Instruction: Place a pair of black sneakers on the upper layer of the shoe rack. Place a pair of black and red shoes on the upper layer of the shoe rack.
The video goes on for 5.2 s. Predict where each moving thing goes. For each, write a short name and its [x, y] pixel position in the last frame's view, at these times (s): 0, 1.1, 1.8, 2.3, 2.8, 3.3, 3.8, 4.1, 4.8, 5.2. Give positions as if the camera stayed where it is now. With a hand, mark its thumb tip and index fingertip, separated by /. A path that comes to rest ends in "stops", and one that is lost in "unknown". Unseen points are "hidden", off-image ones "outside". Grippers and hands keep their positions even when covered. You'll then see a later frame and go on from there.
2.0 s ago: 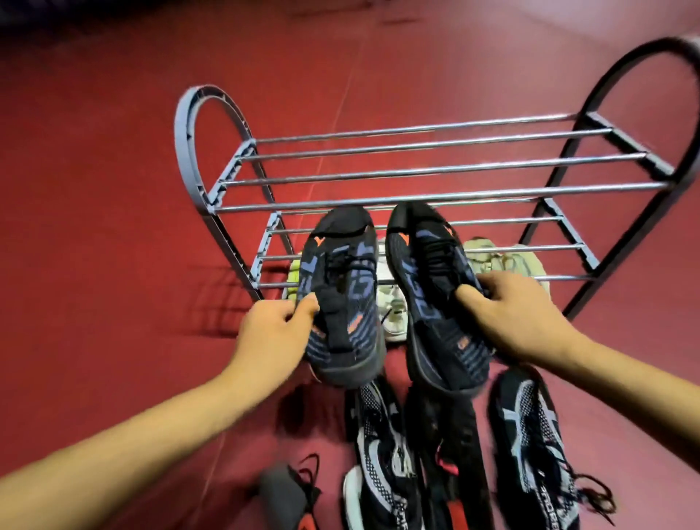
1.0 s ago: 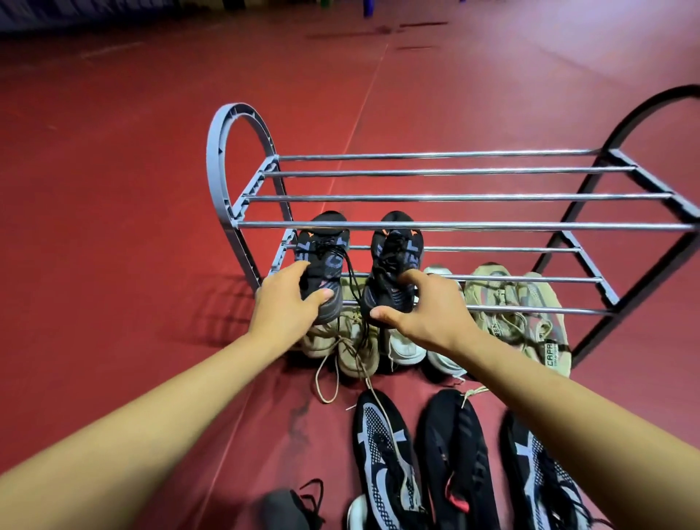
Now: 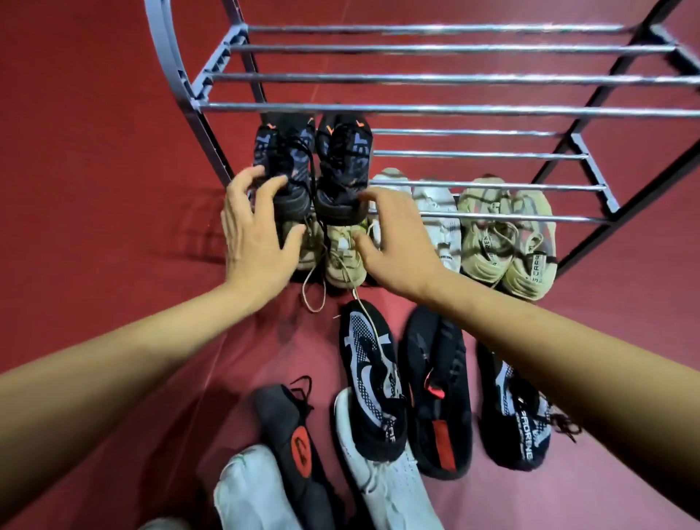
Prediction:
black and red shoe: [297, 457] [309, 346] [402, 375] [401, 375] [426, 408] [438, 407] [439, 398] [507, 452] [507, 203] [510, 193]
black and red shoe: [437, 391] [437, 391] [437, 391] [472, 428] [560, 390] [392, 380] [386, 388] [468, 405] [461, 185] [461, 183]
left hand: [302, 231]/[278, 182] [291, 299]/[308, 262] [385, 400]/[341, 400] [359, 381]/[336, 393] [403, 405]/[381, 416] [380, 398]/[359, 397] [368, 382]/[335, 402] [403, 415]/[401, 393] [419, 181]/[410, 197] [460, 205]/[432, 183]
right hand: [359, 235]/[360, 203] [495, 307]/[517, 325] [447, 354]/[465, 384] [460, 391]/[471, 401] [520, 353]/[502, 358] [392, 354]/[423, 370] [451, 393]/[461, 424] [503, 403]/[551, 428] [528, 180]/[540, 213] [489, 249]/[531, 185]

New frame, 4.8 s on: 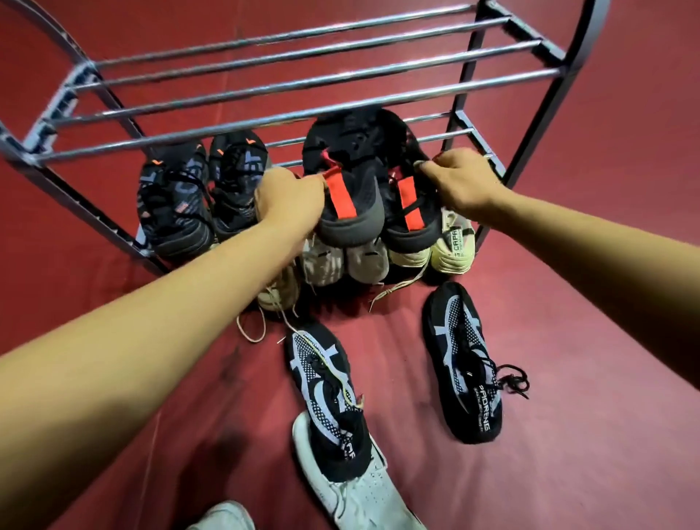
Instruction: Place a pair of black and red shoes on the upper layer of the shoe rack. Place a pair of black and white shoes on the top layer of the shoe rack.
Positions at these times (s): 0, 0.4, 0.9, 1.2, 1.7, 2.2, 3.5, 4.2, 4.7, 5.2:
black and red shoe: [402, 186] [398, 173] [387, 162] [381, 165] [398, 149] [357, 155] [344, 132] stops
black and red shoe: [343, 180] [335, 175] [306, 158] [312, 160] [288, 159] [299, 160] [295, 180] stops
black and white mesh shoe: [329, 399] [329, 399] [329, 399] [329, 399] [329, 399] [329, 399] [329, 399] [400, 390] [457, 301] [317, 58]
black and white mesh shoe: [465, 363] [465, 363] [465, 363] [465, 363] [465, 363] [465, 363] [325, 354] [325, 369] [283, 310] [161, 91]
left hand: [313, 183]/[305, 201] [353, 198]/[326, 183] [362, 235]/[305, 228] [368, 243]/[328, 179] [341, 224]/[305, 204] [348, 222]/[314, 177] [328, 386]/[332, 387] [327, 379]/[307, 422] [303, 344]/[320, 369] [118, 64]/[145, 114]
right hand: [417, 159]/[436, 189] [396, 234]/[422, 163] [406, 211]/[445, 199] [401, 232]/[427, 198] [419, 198]/[453, 191] [367, 224]/[385, 191] [315, 344]/[330, 304] [410, 388]/[434, 407] [469, 264]/[495, 270] [386, 21]/[395, 75]

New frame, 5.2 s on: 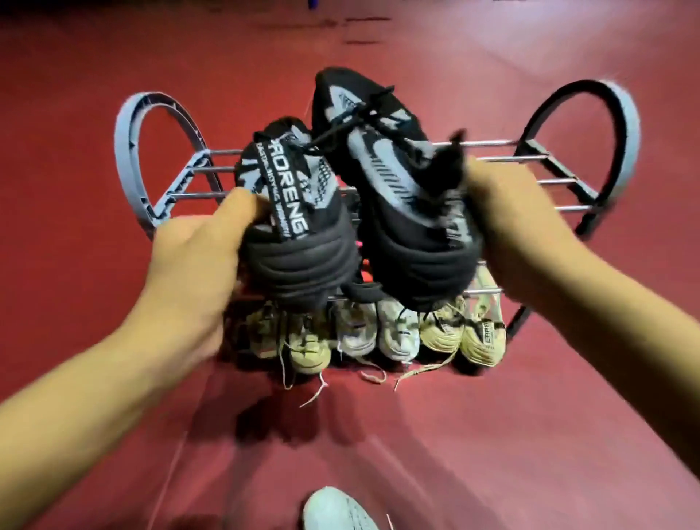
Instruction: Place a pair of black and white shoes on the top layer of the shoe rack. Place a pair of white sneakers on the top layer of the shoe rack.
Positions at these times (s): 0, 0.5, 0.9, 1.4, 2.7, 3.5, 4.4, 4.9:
black and white mesh shoe: [394, 188] [356, 186] [353, 186] [292, 169] [280, 169] stops
black and white mesh shoe: [295, 213] [281, 198] [284, 193] [230, 169] [218, 166] stops
white sneaker: hidden hidden hidden hidden outside [311, 505] [326, 489] [342, 486]
white sneaker: [339, 511] [339, 511] hidden hidden outside [396, 481] stops
left hand: [270, 192]/[273, 221] [233, 157]/[251, 186] [310, 236]/[275, 195] [250, 192]/[232, 186] outside [328, 460]/[290, 450] [323, 440]/[293, 414] [342, 516]/[329, 507]
right hand: [452, 176]/[452, 208] [367, 169]/[369, 190] [345, 229]/[363, 185] [289, 205]/[306, 176] outside [410, 488]/[433, 513] [409, 481]/[438, 494] [358, 488]/outside

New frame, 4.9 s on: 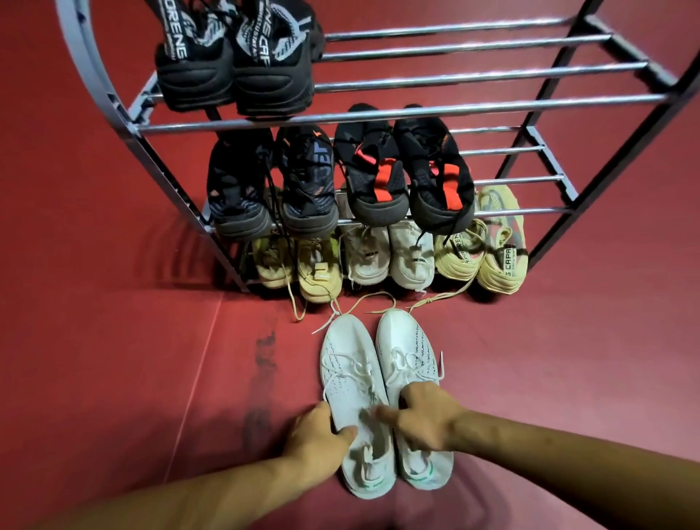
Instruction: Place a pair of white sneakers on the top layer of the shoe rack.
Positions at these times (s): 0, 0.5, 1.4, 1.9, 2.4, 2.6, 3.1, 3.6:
white sneaker: [357, 402] [373, 325] [426, 78] [438, 51] [519, 16] [548, 13] [569, 9] [550, 11]
white sneaker: [413, 396] [444, 311] [529, 72] [532, 54] [602, 28] [635, 28] [654, 30] [659, 23]

